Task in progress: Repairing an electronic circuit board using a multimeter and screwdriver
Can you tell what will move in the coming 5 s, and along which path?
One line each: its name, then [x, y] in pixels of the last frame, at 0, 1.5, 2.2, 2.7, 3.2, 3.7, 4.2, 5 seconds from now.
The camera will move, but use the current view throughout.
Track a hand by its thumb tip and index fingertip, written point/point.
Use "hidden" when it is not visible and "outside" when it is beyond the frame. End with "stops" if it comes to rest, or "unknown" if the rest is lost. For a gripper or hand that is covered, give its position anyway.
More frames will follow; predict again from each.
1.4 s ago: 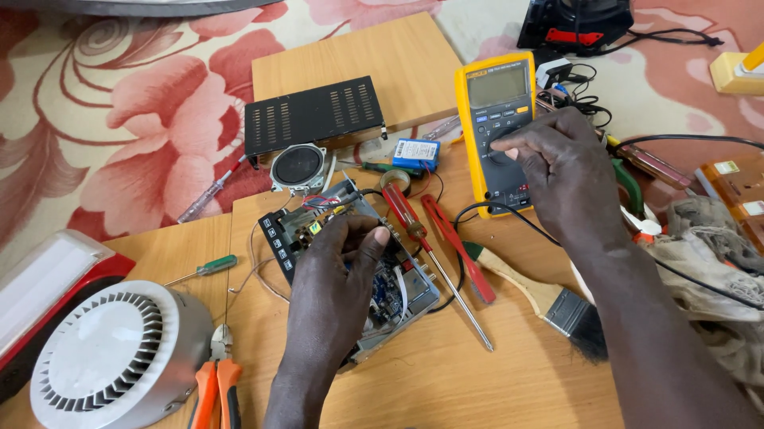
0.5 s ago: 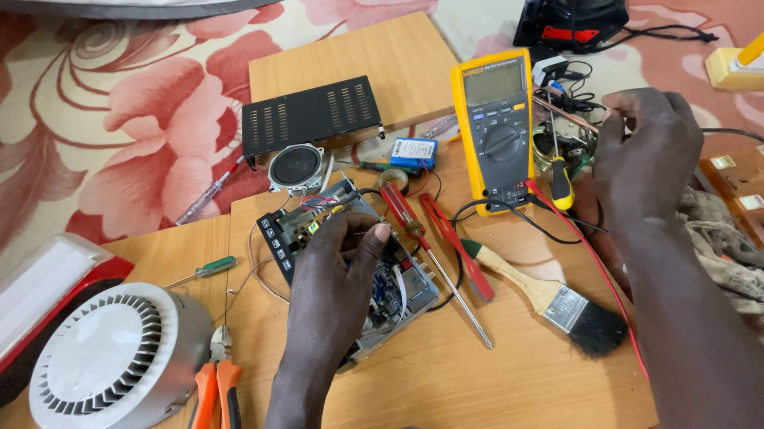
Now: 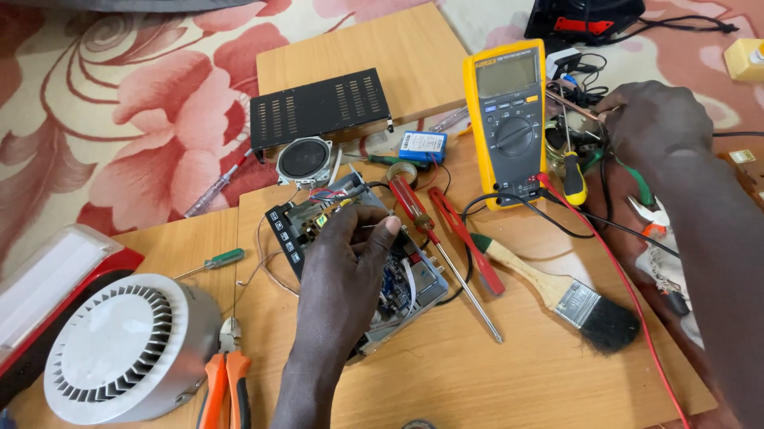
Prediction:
pink-handled screwdriver with yellow collar: [585, 112] [585, 112] [585, 112] [616, 110] [611, 114] [623, 111] [648, 84] [460, 140]
left hand: [394, 224]/[390, 224] [398, 226]/[391, 224] [397, 226]/[390, 222] [400, 227]/[392, 222] [399, 227]/[390, 225] [401, 229]/[392, 224] [403, 228]/[395, 223] [410, 237]/[389, 219]
right hand: [618, 115]/[607, 119] [613, 125]/[606, 124] [634, 140]/[631, 131] [639, 129]/[615, 120] [626, 129]/[638, 127] [629, 119]/[604, 99] [618, 117]/[642, 118] [427, 107]/[435, 115]

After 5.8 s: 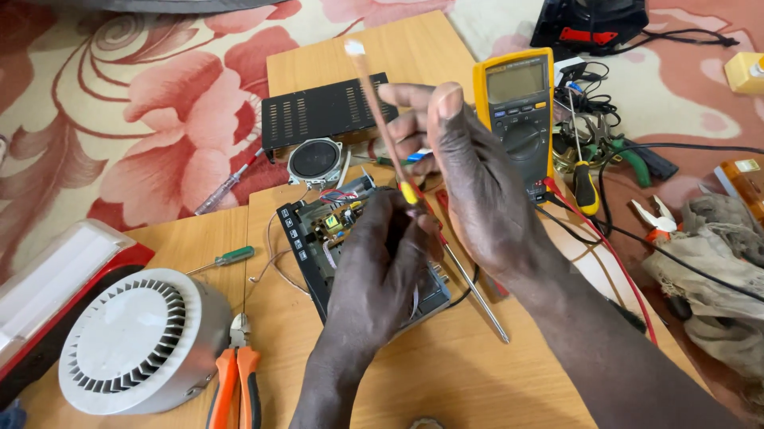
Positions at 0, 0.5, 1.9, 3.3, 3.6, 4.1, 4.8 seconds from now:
pink-handled screwdriver with yellow collar: [406, 188] [308, 187] [295, 195] [412, 194] [451, 175] [395, 214] [405, 240]
red-handled screwdriver: [451, 255] [432, 226] [613, 141] [595, 163] stops
left hand: [426, 221]/[426, 223] [330, 200]/[346, 197] [309, 191]/[334, 219] [308, 204]/[326, 208] [374, 234]/[380, 235] [345, 268]/[346, 253] [348, 270]/[349, 255]
right hand: [452, 107]/[385, 96] [427, 226]/[430, 201] [628, 146]/[623, 139] [473, 188]/[476, 163] [420, 200]/[407, 184] [382, 253]/[367, 222] [393, 281]/[376, 261]

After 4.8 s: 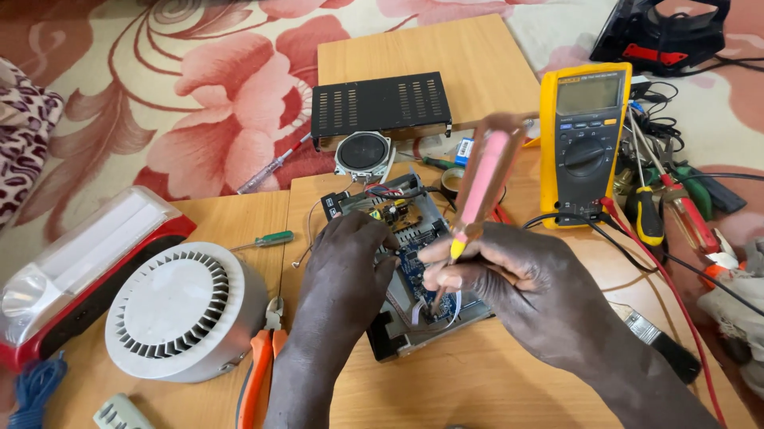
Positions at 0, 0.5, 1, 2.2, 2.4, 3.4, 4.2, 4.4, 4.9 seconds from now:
pink-handled screwdriver with yellow collar: [461, 241] [446, 258] [435, 272] [420, 259] [417, 258] [418, 272] [430, 265] [436, 267] [431, 261]
left hand: [389, 263]/[391, 248] [386, 266]/[389, 246] [386, 264]/[391, 242] [384, 263]/[386, 239] [384, 262]/[389, 236] [382, 259]/[388, 231] [390, 260]/[392, 237] [385, 252]/[385, 234] [382, 246]/[383, 243]
right hand: [446, 281]/[429, 259] [440, 292]/[424, 271] [429, 303]/[424, 284] [405, 306]/[437, 294] [413, 309]/[412, 293] [408, 318]/[436, 302] [413, 317]/[430, 290] [420, 319]/[425, 304] [420, 314]/[415, 303]

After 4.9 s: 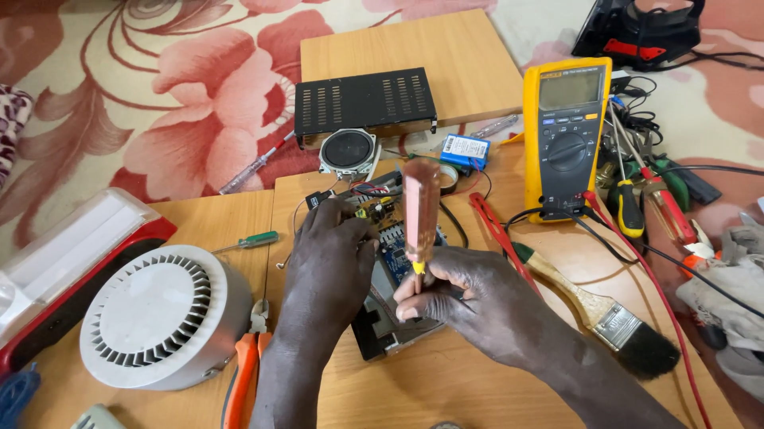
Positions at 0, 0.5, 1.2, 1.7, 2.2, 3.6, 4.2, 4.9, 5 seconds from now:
pink-handled screwdriver with yellow collar: [419, 259] [460, 173] [441, 178] [433, 181] [431, 184] [399, 194] [400, 193] [409, 199] [408, 199]
left hand: [370, 245]/[371, 242] [378, 259]/[384, 253] [392, 258]/[399, 244] [389, 260]/[398, 242] [392, 256]/[398, 249] [387, 253]/[391, 246] [392, 253]/[394, 241] [394, 255]/[393, 235] [390, 257]/[397, 241]
right hand: [408, 312]/[403, 301] [428, 225]/[419, 205] [423, 224]/[408, 212] [425, 228]/[403, 214] [425, 229]/[402, 212] [407, 239]/[391, 221] [398, 231]/[393, 218] [391, 239]/[417, 223] [394, 235]/[380, 213]

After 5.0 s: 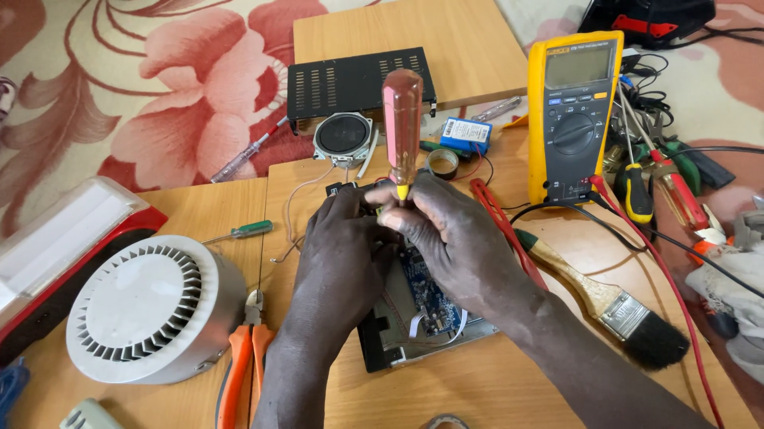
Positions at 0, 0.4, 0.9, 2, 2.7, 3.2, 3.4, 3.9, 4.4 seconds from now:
pink-handled screwdriver with yellow collar: [402, 186] [403, 191] [399, 193] [396, 183] [389, 185] [418, 135] [397, 163] [459, 167] [457, 199]
left hand: [385, 248]/[393, 232] [389, 243]/[397, 218] [384, 242]/[395, 209] [386, 240]/[391, 225] [388, 240]/[384, 223] [389, 248]/[392, 239] [385, 239]/[390, 226] [337, 242]/[338, 238] [365, 275]/[348, 263]
right hand: [388, 224]/[373, 201] [379, 234]/[401, 215] [384, 228]/[379, 216] [390, 223]/[398, 219] [384, 230]/[408, 222] [418, 193]/[408, 168] [412, 203]/[400, 189] [465, 211]/[471, 201] [450, 245]/[461, 222]

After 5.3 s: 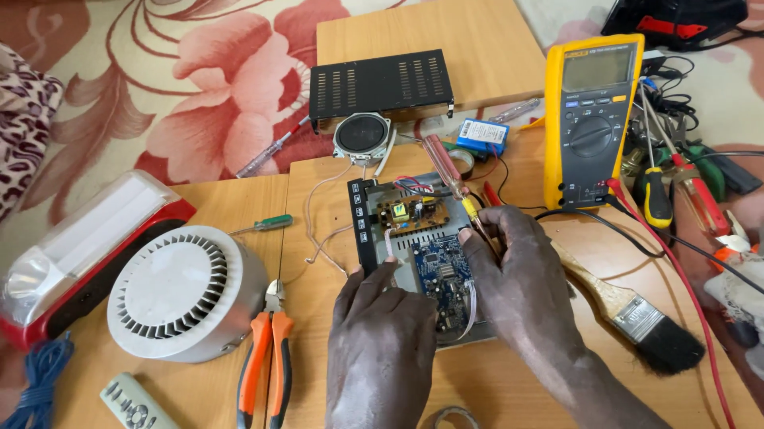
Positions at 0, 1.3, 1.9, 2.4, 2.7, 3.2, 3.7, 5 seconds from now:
pink-handled screwdriver with yellow collar: [467, 203] [463, 202] [460, 200] [458, 202] [458, 204] [454, 189] [513, 145] [440, 255]
open metal device chassis with circuit boards: [423, 261] [421, 263] [417, 263] [426, 273] [426, 273] [426, 260] [425, 257] [418, 245]
left hand: [430, 321]/[432, 320] [377, 273]/[348, 260] [375, 281]/[363, 261] [367, 243]/[333, 203] [366, 231]/[350, 196] [401, 281]/[399, 272] [426, 374]/[421, 338] [415, 339]/[426, 293]
right hand: [469, 242]/[481, 230] [470, 238]/[479, 230] [466, 238]/[474, 230] [469, 237]/[469, 228] [467, 235]/[473, 230] [466, 217]/[474, 214] [516, 185]/[496, 173] [418, 296]/[435, 258]

